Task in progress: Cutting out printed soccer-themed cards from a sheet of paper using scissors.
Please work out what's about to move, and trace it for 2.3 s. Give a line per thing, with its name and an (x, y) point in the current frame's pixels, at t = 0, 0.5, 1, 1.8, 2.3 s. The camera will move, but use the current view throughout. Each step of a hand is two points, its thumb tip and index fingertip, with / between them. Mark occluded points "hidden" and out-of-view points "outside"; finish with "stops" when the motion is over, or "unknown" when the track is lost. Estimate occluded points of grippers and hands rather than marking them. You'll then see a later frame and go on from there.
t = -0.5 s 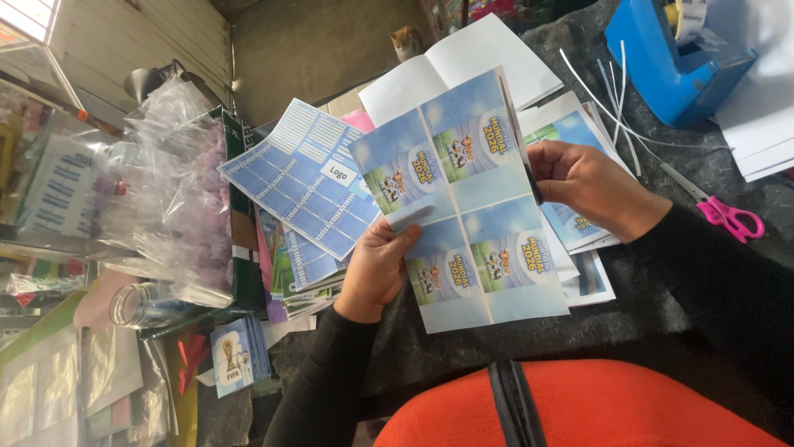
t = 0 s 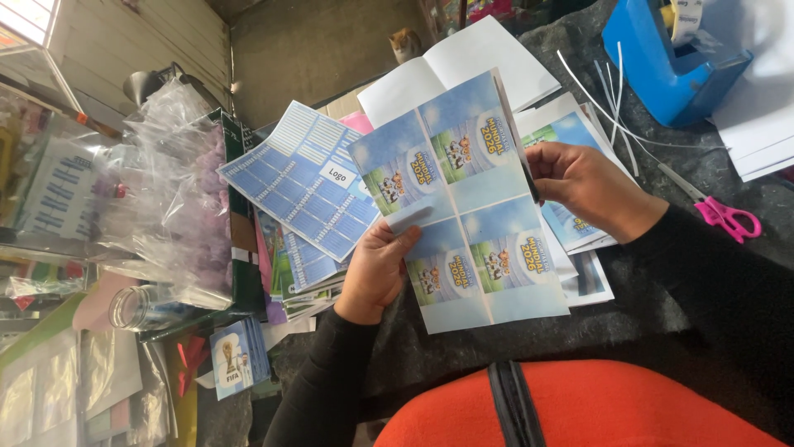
black-handled scissors: (527, 166) (524, 158) (526, 153) (556, 102) (593, 83)
right hand: (524, 188)/(509, 174) (526, 186)/(512, 167) (527, 182)/(514, 167) (550, 160)/(565, 103) (567, 130)/(656, 41)

